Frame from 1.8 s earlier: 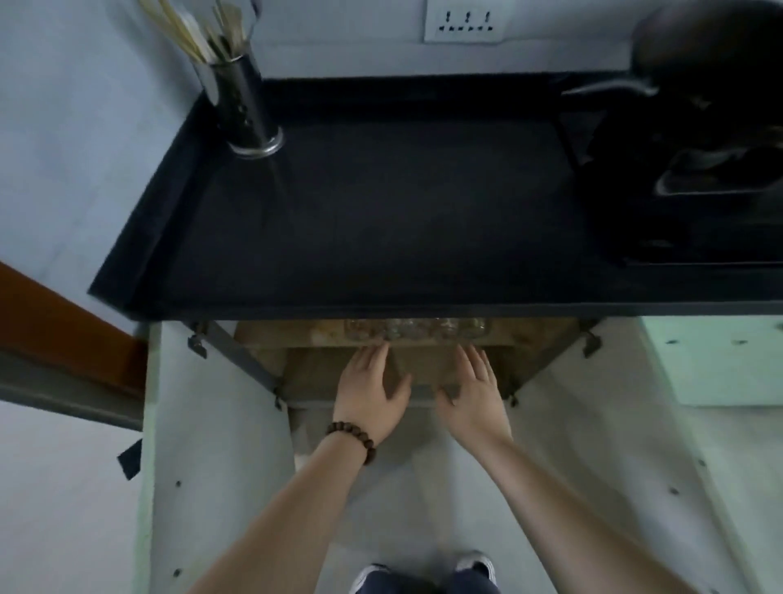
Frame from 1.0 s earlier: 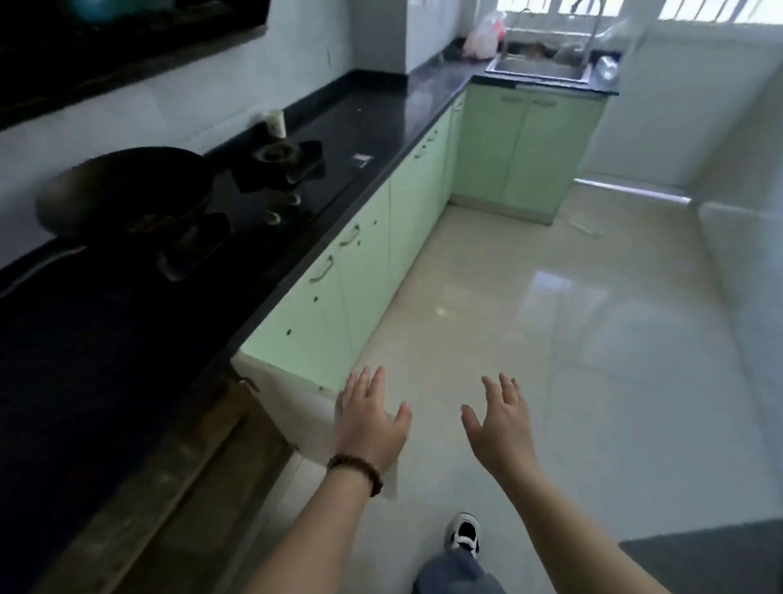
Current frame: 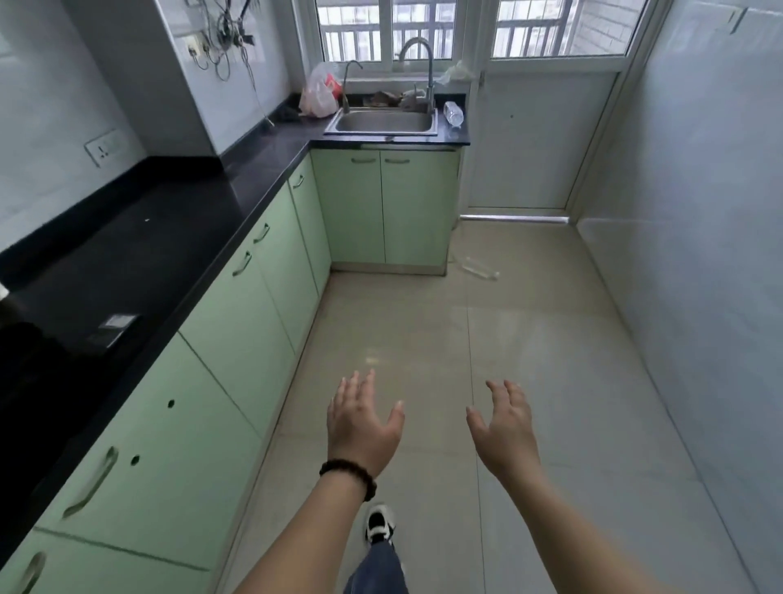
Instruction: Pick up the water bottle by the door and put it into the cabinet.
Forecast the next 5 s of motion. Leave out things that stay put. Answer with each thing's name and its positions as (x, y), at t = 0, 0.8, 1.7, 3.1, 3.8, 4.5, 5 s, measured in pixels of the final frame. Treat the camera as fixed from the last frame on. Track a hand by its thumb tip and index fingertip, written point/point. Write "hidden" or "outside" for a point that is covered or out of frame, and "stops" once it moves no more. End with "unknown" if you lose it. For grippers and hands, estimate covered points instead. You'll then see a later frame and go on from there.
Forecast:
clear water bottle with white cap: (454, 114) (454, 114) (454, 114) (477, 110) (471, 212) (459, 247) (462, 247)
left hand: (399, 398)/(368, 365) (433, 203)/(418, 192) (486, 126)/(471, 121) (487, 108)/(471, 105) (484, 207)/(468, 205) (468, 248)/(462, 236) (471, 246)/(463, 237)
right hand: (472, 403)/(492, 378) (476, 222)/(491, 217) (510, 137)/(517, 133) (499, 130)/(502, 129) (490, 224)/(492, 223) (480, 261)/(472, 260) (472, 257)/(491, 265)

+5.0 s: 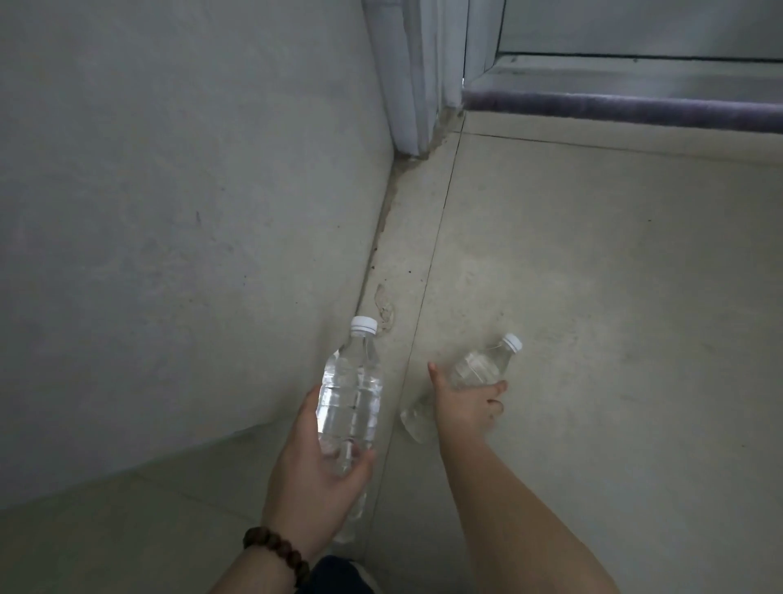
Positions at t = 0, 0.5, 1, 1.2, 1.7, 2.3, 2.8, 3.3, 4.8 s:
clear water bottle with white cap: (349, 404) (259, 535) hidden hidden hidden hidden hidden hidden hidden
clear water bottle with white cap: (460, 387) (512, 391) hidden hidden hidden hidden hidden hidden hidden
left hand: (370, 453)/(342, 385) (364, 560)/(317, 437) unknown
right hand: (430, 364)/(504, 386) (487, 387)/(535, 363) unknown

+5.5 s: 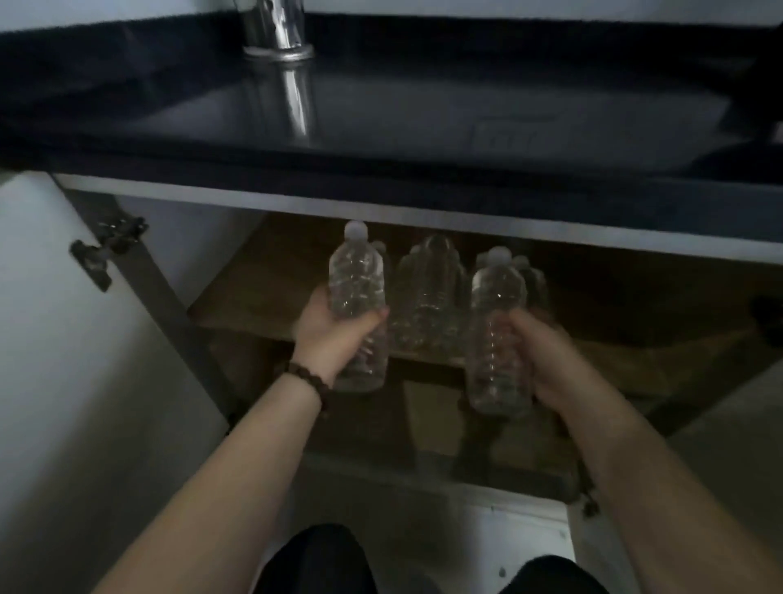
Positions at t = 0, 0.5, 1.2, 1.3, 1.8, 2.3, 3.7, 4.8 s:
clear water bottle with white cap: (357, 309) (394, 272) (382, 285) (382, 285) (408, 279) (449, 283) (519, 292) (546, 284)
clear water bottle with white cap: (498, 333) (480, 277) (477, 289) (476, 288) (492, 286) (534, 293) (603, 299) (628, 286)
clear water bottle with green cap: (434, 284) (434, 284) (434, 284) (434, 284) (451, 282) (492, 289) (560, 298) (580, 287)
left hand: (387, 306)/(362, 289) (415, 267)/(389, 255) (404, 315)/(385, 257) (409, 325)/(392, 261) (428, 317)/(409, 257) (471, 326)/(450, 260) (535, 336)/(513, 271) (528, 340)/(506, 249)
right hand: (492, 309)/(485, 315) (462, 254)/(484, 261) (445, 333)/(477, 265) (448, 333)/(477, 269) (468, 326)/(497, 271) (510, 335)/(535, 281) (575, 346)/(603, 291) (565, 328)/(584, 276)

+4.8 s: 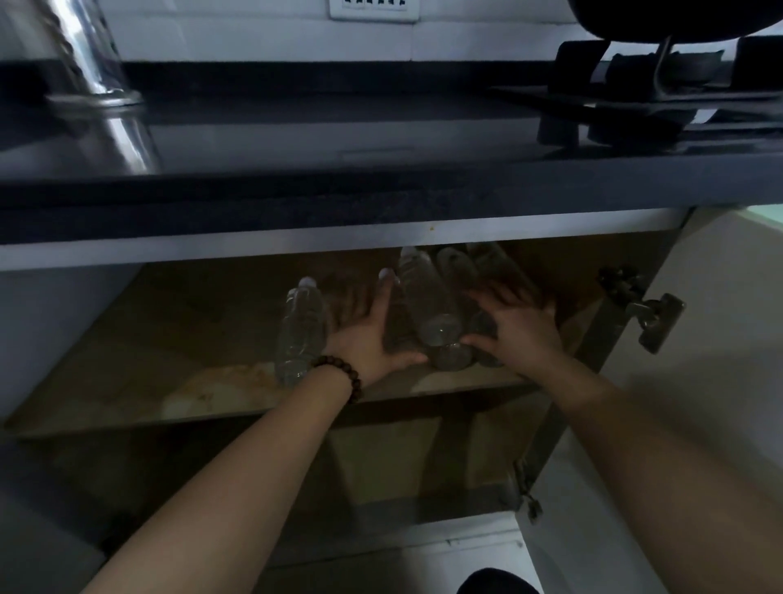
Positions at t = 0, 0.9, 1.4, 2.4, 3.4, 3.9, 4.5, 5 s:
clear water bottle with white cap: (301, 332) (365, 318) (368, 318) (365, 320) (366, 313) (368, 313) (364, 311) (357, 303)
left hand: (427, 354)/(386, 267) (415, 365)/(368, 312) (417, 361)/(366, 302) (410, 373)/(364, 310) (413, 361)/(396, 312) (413, 362)/(397, 315) (433, 359)/(400, 289) (421, 345)/(397, 294)
right hand: (460, 333)/(464, 280) (438, 337)/(448, 264) (436, 321)/(451, 257) (426, 351)/(415, 277) (457, 380)/(504, 340) (479, 368)/(525, 335) (445, 348)/(476, 294) (420, 340)/(437, 285)

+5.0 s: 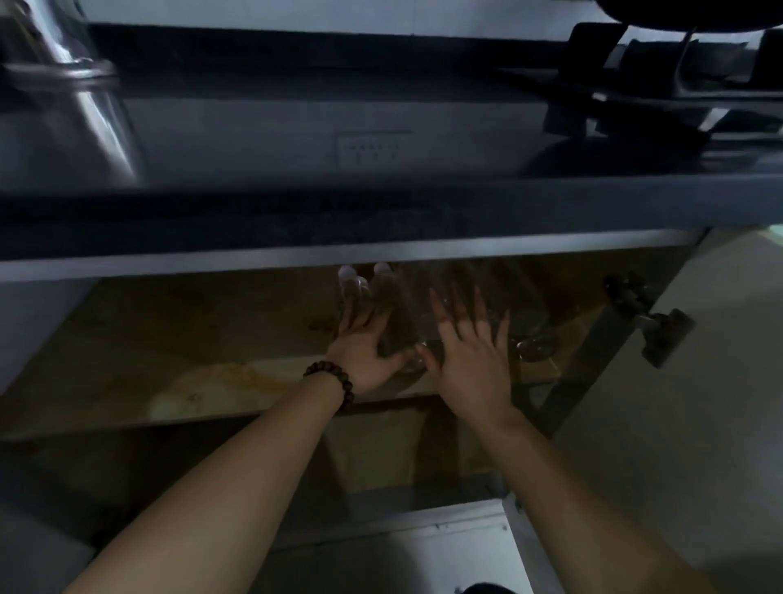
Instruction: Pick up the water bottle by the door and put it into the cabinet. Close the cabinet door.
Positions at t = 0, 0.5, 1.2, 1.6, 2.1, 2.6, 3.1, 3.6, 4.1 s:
pale green cabinet door: (691, 429) (691, 429) (691, 429) (691, 429) (691, 429) outside (663, 406) (490, 347) (468, 340)
left hand: (419, 348)/(394, 291) (343, 402)/(307, 339) unknown
right hand: (418, 343)/(437, 287) (441, 381)/(461, 296) unknown

